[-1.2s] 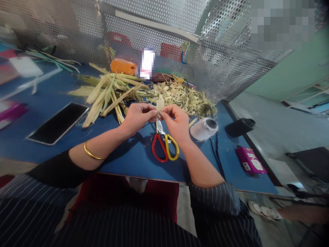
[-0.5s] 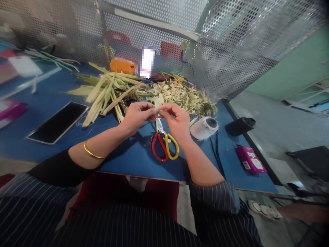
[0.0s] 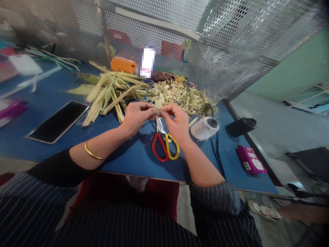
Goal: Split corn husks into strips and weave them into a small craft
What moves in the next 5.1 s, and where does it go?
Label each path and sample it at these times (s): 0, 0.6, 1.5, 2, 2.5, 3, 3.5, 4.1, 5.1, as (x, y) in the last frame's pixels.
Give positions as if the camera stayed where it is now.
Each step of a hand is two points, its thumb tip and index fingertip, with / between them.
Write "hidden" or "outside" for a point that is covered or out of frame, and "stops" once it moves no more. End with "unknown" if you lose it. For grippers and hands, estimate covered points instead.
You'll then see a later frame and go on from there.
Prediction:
right hand: (163, 112)/(162, 114) (164, 111)/(163, 109) (163, 111)/(164, 114) (164, 110)/(168, 105) (163, 112)/(161, 112) (163, 112)/(162, 113) (164, 111)/(166, 107) (164, 111)/(162, 112) (165, 109)/(165, 107)

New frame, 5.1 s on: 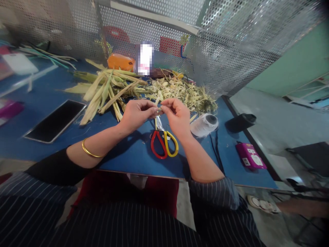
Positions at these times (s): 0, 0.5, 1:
right hand: (163, 106)/(163, 104) (159, 108)/(161, 111) (160, 110)/(160, 114)

